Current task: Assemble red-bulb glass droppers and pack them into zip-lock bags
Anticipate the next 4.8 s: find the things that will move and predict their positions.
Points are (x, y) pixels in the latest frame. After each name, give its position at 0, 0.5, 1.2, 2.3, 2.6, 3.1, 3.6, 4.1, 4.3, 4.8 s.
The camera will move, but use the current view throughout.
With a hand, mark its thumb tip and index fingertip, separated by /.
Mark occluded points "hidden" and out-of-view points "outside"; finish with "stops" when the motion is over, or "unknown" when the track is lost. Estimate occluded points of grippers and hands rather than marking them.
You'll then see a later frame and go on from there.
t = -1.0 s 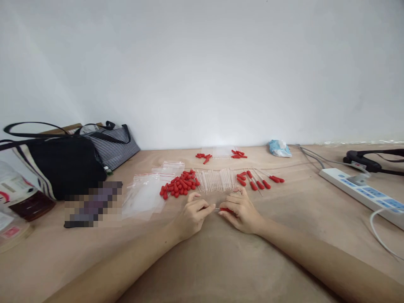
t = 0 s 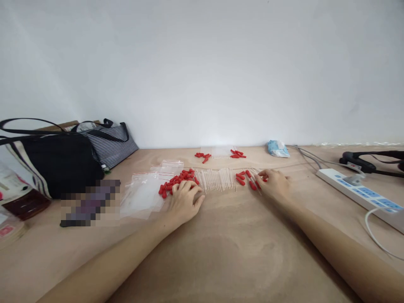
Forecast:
red rubber bulb: (241, 182) (243, 180) (229, 192) (226, 202) (225, 205) (224, 205) (269, 177) (274, 180) stops
clear glass dropper tube: hidden hidden (210, 195) (214, 202) (214, 205) (214, 204) (260, 172) hidden hidden hidden
left hand: (203, 196)/(202, 194) (206, 177)/(200, 176) (202, 198)/(209, 194) (203, 203)/(215, 201) (203, 205)/(217, 202) (206, 205)/(219, 201) (203, 201)/(206, 190) (207, 196)/(207, 192) (219, 181)/(215, 179) (223, 177)/(216, 174)
right hand: (257, 176)/(258, 179) (239, 179)/(243, 183) (228, 195)/(223, 192) (223, 205)/(220, 205) (220, 209)/(219, 207) (219, 209)/(217, 207) (263, 176)/(262, 177) (242, 176)/(245, 178) stops

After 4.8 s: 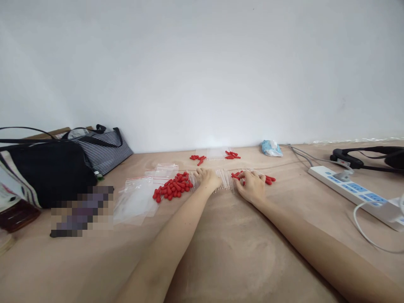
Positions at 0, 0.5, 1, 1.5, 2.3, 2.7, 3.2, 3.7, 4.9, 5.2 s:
red rubber bulb: (237, 177) (218, 195) (215, 202) (216, 204) (217, 209) (244, 185) (256, 175) hidden (255, 184) (255, 184)
clear glass dropper tube: hidden (205, 198) (206, 202) (208, 204) (208, 208) (235, 183) (249, 171) hidden hidden hidden
red rubber bulb: (235, 174) (235, 174) (235, 174) (235, 174) (235, 174) (235, 174) (235, 174) (236, 175) (214, 203) (214, 202)
left hand: (218, 179)/(211, 176) (197, 200)/(203, 200) (198, 203)/(205, 201) (199, 205)/(209, 204) (204, 208)/(210, 209) (200, 204)/(201, 186) (202, 204)/(204, 200) (227, 177)/(219, 175) (198, 206)/(204, 205) (198, 207)/(204, 206)
right hand: (236, 178)/(239, 180) (221, 199)/(214, 197) (215, 207)/(214, 205) (215, 208)/(213, 209) (212, 212)/(213, 211) (235, 184)/(235, 186) (250, 174)/(252, 176) (237, 177)/(237, 177) (215, 207)/(209, 206) (215, 206)/(210, 208)

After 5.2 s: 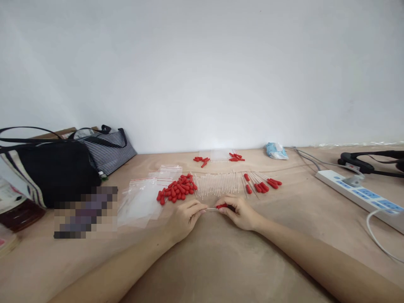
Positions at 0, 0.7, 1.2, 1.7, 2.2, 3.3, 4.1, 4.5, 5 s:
red rubber bulb: (222, 206) (224, 212) (221, 215) (260, 180) hidden hidden hidden hidden hidden
clear glass dropper tube: (211, 209) (212, 211) (210, 214) (252, 174) hidden hidden hidden hidden hidden
clear glass dropper tube: hidden hidden hidden hidden hidden (235, 184) (218, 205) (216, 210) (217, 214)
left hand: (203, 210)/(209, 209) (205, 215)/(211, 213) (206, 216)/(212, 215) (202, 211)/(206, 202) (202, 209)/(203, 206) (204, 211)/(205, 213) (207, 208)/(209, 209) (208, 210)/(211, 212) (211, 215)/(212, 219)
right hand: (220, 209)/(215, 211) (219, 213)/(216, 214) (216, 217)/(211, 216) (253, 176)/(252, 175) (246, 181)/(249, 183) (237, 187)/(237, 190) (226, 210)/(221, 211) (224, 214)/(220, 216) (223, 214)/(219, 218)

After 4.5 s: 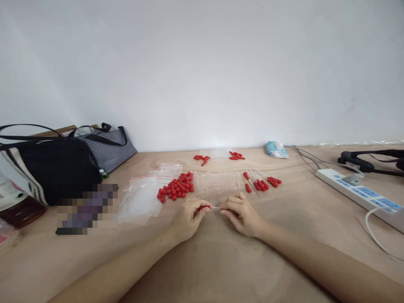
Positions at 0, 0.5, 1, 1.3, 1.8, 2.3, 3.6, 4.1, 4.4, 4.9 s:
red rubber bulb: (205, 208) (205, 213) (207, 210) (245, 167) (256, 173) hidden (257, 173) stops
clear glass dropper tube: (216, 208) (216, 212) (216, 209) (253, 172) (262, 178) hidden (264, 180) stops
red rubber bulb: hidden hidden hidden hidden hidden (188, 182) (209, 206) (207, 202) (207, 202) (206, 206)
clear glass dropper tube: hidden hidden hidden hidden hidden hidden (225, 195) (220, 201) (219, 203) (217, 207)
left hand: (208, 208)/(211, 210) (211, 213)/(212, 217) (211, 211)/(212, 209) (198, 201)/(199, 189) (197, 203)/(198, 197) (192, 185)/(192, 182) (205, 208)/(209, 209) (208, 204)/(210, 205) (208, 205)/(210, 205) (210, 208)/(212, 209)
right hand: (223, 212)/(219, 213) (222, 212)/(219, 216) (222, 211)/(215, 213) (253, 176)/(251, 172) (262, 177)/(262, 180) (242, 179)/(243, 182) (232, 201)/(225, 198) (229, 207)/(224, 208) (227, 209)/(221, 208) (226, 212)/(216, 209)

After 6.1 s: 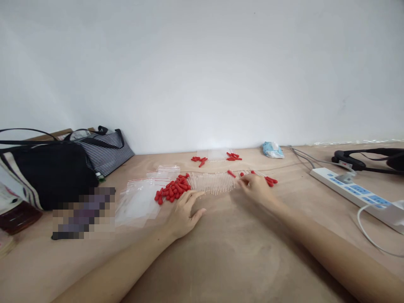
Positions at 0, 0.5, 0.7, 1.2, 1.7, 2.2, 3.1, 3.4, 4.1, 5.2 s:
red rubber bulb: (232, 173) (246, 173) stops
red rubber bulb: hidden hidden hidden hidden (199, 195) (202, 206) (204, 216) (205, 218) (207, 212) hidden
clear glass dropper tube: hidden hidden hidden hidden (229, 182) (216, 205) (215, 215) (216, 217) (218, 212) hidden
left hand: (202, 209)/(205, 195) (204, 211)/(207, 210) (202, 206)/(203, 206) (191, 174)/(184, 177) (195, 195)/(193, 197) (204, 207)/(207, 210) (208, 216)/(209, 221) (210, 219)/(209, 224) (209, 215)/(210, 205) (185, 178)/(183, 180)
right hand: (240, 183)/(238, 187) (250, 178)/(248, 178) (242, 175)/(242, 178) (234, 178)/(236, 180) (233, 186)/(233, 188) (225, 209)/(224, 212) (223, 216)/(221, 219) (224, 217)/(223, 222) (222, 213)/(223, 216) (230, 176)/(234, 178)

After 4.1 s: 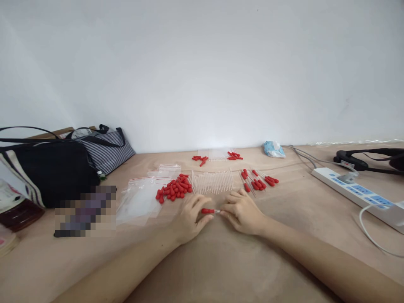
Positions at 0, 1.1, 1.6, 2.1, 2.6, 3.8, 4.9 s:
red rubber bulb: (208, 211) hidden (238, 173) (238, 173) (238, 173) (238, 173) hidden
clear glass dropper tube: (219, 211) hidden hidden (243, 182) (243, 182) hidden hidden
red rubber bulb: hidden (181, 175) (198, 199) (204, 209) (204, 209) (224, 177) hidden
clear glass dropper tube: hidden hidden (225, 182) (214, 208) (215, 209) (233, 184) hidden
left hand: (209, 214)/(211, 204) (186, 177)/(183, 178) (200, 202)/(201, 196) (203, 210)/(207, 213) (206, 210)/(209, 212) (201, 212)/(201, 198) (182, 176)/(184, 177)
right hand: (222, 211)/(224, 214) (231, 175)/(235, 177) (225, 181)/(225, 182) (224, 210)/(218, 210) (222, 213)/(218, 213) (234, 186)/(232, 189) (230, 178)/(232, 179)

